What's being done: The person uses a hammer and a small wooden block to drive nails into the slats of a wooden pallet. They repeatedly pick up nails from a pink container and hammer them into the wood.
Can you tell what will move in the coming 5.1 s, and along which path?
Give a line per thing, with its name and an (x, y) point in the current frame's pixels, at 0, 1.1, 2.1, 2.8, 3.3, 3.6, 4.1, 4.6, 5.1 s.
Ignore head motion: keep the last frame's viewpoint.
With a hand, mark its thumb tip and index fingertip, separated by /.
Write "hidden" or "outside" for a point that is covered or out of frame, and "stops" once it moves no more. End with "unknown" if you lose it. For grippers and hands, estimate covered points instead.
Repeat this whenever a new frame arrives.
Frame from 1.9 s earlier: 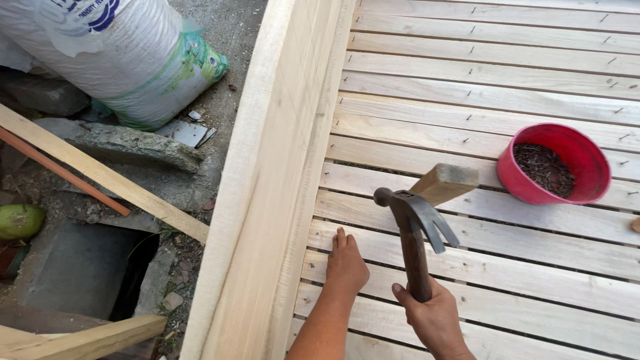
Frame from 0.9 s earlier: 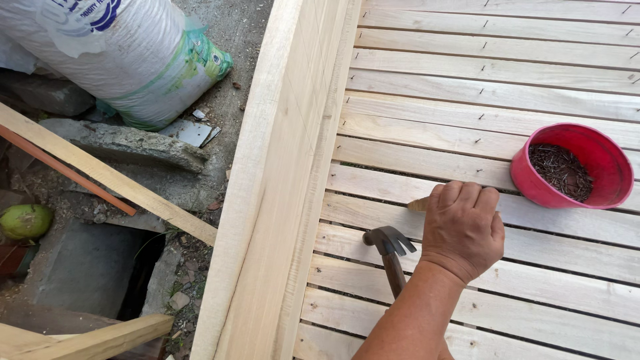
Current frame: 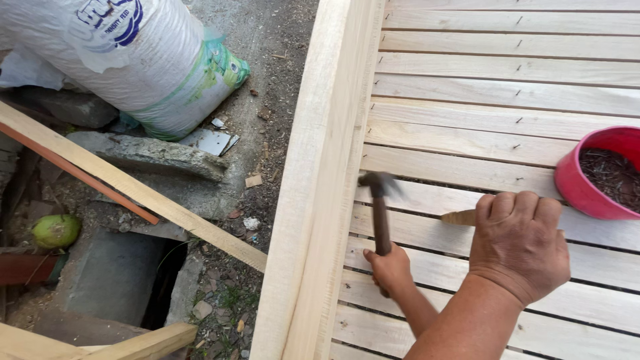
claw hammer with wooden handle: (380, 215) (403, 206) (391, 205) (412, 196) (409, 203) (394, 206) (396, 215) (387, 216) (415, 217)
left hand: (553, 236)/(546, 225) (545, 231)/(559, 213) (548, 224)/(561, 211) (553, 224)/(565, 210) (559, 223)/(568, 207) (557, 222)/(566, 208) (546, 234)/(550, 191) (560, 244)/(536, 196) (562, 233)/(529, 204)
right hand: (360, 240)/(371, 248) (391, 240)/(402, 244) (394, 240)/(405, 241) (399, 226)/(408, 219) (410, 234)/(411, 220) (406, 240)/(407, 233) (398, 257)/(407, 257) (384, 254)/(393, 253) (393, 233)/(399, 243)

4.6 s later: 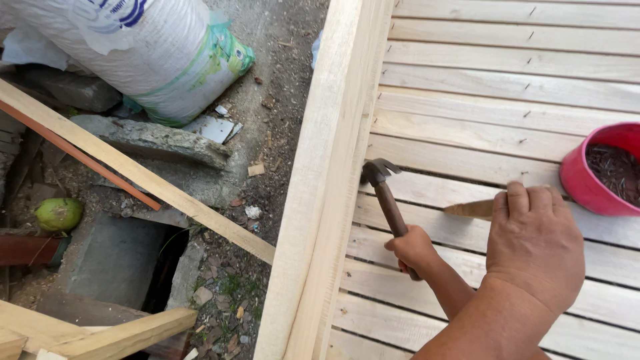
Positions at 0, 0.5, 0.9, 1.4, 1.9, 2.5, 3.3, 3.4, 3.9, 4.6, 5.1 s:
claw hammer with wooden handle: (388, 205) (416, 207) (398, 212) (398, 219) (411, 252) (464, 287) (517, 301) (543, 304) outside outside outside
tapered wooden block: (475, 209) (464, 209) (466, 209) (466, 209) (531, 205) (441, 191) (487, 199) (525, 225) outside outside hidden
left hand: (561, 237)/(541, 189) (564, 226)/(533, 197) (566, 225)/(537, 199) (563, 221)/(539, 201) (537, 218)/(527, 190) (433, 191)/(417, 168) (490, 199)/(470, 177) (537, 235)/(498, 213) outside outside unknown
right hand: (383, 243)/(392, 243) (394, 222)/(399, 233) (377, 232)/(383, 238) (375, 246)/(385, 247) (419, 306)/(427, 303) (465, 335)/(471, 332) (488, 327)/(500, 339) (511, 325)/(522, 341) outside outside outside

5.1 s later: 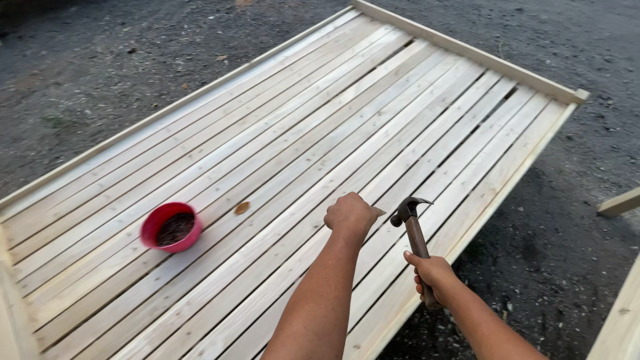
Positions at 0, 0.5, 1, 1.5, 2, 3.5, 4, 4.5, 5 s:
claw hammer with wooden handle: (415, 237) (483, 208) (483, 180) (469, 170) (460, 184) (474, 173) (479, 173) (488, 165) (483, 175)
tapered wooden block: (378, 212) (455, 195) (457, 188) (450, 185) (456, 194) (448, 187) (451, 187) stops
left hand: (385, 213)/(360, 213) (455, 193)/(437, 193) (453, 180)/(440, 179) (446, 180)/(431, 181) (457, 191)/(440, 198) (460, 189)/(444, 187) (464, 192)/(448, 188) stops
right hand: (405, 253)/(417, 271) (472, 221)/(484, 237) (476, 194)/(489, 205) (470, 183)/(485, 190) (464, 198)/(479, 204) (504, 189)/(497, 185) (503, 192)/(503, 191) (504, 190)/(504, 189) (506, 196)/(507, 196)

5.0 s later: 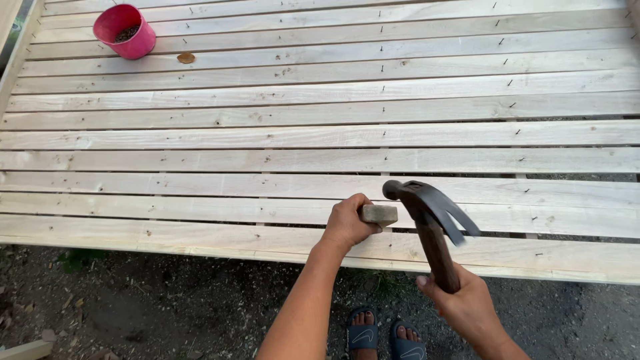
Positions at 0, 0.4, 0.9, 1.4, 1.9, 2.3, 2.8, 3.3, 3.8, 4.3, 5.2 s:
claw hammer with wooden handle: (431, 234) (421, 251) (435, 236) (429, 242) (443, 256) (416, 266) (418, 271) (417, 266) (416, 264) (418, 265) (421, 267)
tapered wooden block: (378, 214) (372, 212) (377, 211) (373, 214) (377, 217) (376, 220) (371, 221) (369, 219) (369, 217) (369, 218) (351, 216)
left hand: (383, 232)/(372, 212) (385, 222)/(373, 209) (386, 225)/(375, 209) (385, 229)/(373, 212) (382, 232)/(372, 214) (379, 235)/(371, 217) (375, 237)/(368, 217) (373, 235)/(367, 216) (371, 235)/(364, 212) (376, 228)/(370, 201) (365, 231)/(369, 209)
right hand: (419, 281)/(429, 283) (420, 294)/(429, 276) (429, 284)/(442, 268) (426, 290)/(441, 280) (432, 293)/(447, 301) (416, 295)/(421, 289) (421, 296)/(426, 289) (421, 294)/(424, 290) (423, 293)/(425, 291) (428, 291)/(428, 282) (428, 298)/(429, 291)

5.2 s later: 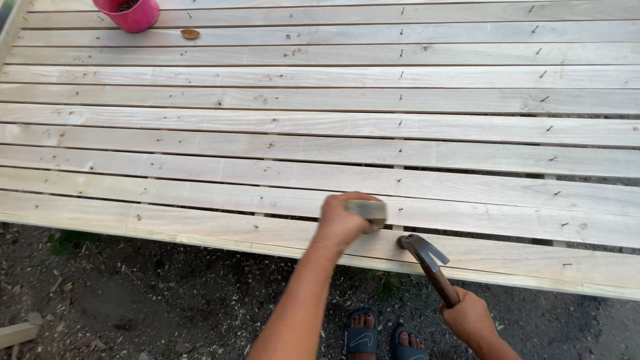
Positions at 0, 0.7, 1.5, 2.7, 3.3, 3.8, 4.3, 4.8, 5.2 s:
claw hammer with wooden handle: (435, 273) (434, 276) (435, 247) (474, 155) (428, 189) (425, 197) (428, 197) (429, 200) (433, 207)
tapered wooden block: (366, 212) (378, 219) (382, 132) (364, 163) (365, 169) (362, 171) (365, 176) (366, 179) (369, 181)
left hand: (382, 230)/(387, 205) (408, 223)/(332, 199) (414, 142)/(370, 116) (393, 162)/(352, 151) (401, 167)/(362, 154) (400, 171)/(362, 159) (401, 178)/(362, 164) stops
right hand: (442, 307)/(443, 299) (442, 310)/(441, 303) (467, 277)/(459, 268) (446, 215)/(462, 222) (431, 232)/(452, 245) (432, 240)/(453, 252) (429, 244)/(451, 256) (434, 247)/(459, 260) (437, 254)/(458, 269)

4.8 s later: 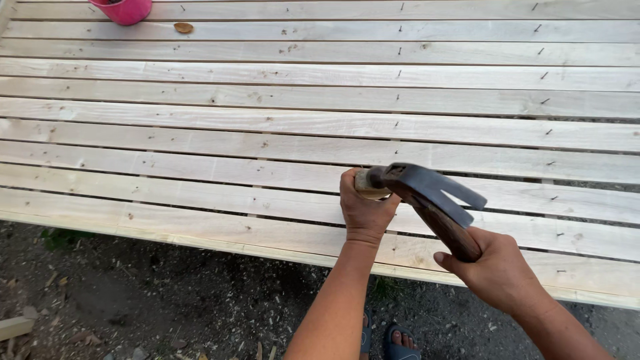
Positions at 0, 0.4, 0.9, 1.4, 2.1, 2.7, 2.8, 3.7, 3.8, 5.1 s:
claw hammer with wooden handle: (432, 208) (435, 214) (505, 193) (438, 208) (466, 220) (430, 257) (447, 254) (450, 225) (427, 236) (424, 241)
tapered wooden block: (368, 185) (371, 186) (377, 183) (374, 185) (378, 186) (380, 188) (382, 186) (381, 185) (380, 184) (331, 176)
left hand: (405, 186)/(366, 171) (407, 187)/(367, 171) (401, 191)/(364, 171) (401, 192)/(355, 157) (400, 192)/(361, 162) (402, 195)/(370, 175) (403, 195)/(370, 173) (403, 193)/(369, 171) (403, 194)/(369, 171) (360, 172)/(293, 157)
right hand: (437, 256)/(462, 271) (439, 263)/(460, 279) (445, 248)/(461, 260) (431, 259)/(450, 268) (441, 268)/(456, 279) (420, 295)/(427, 297) (424, 289)/(432, 295) (427, 266)/(441, 267) (425, 272)/(433, 265) (438, 280)/(439, 276)

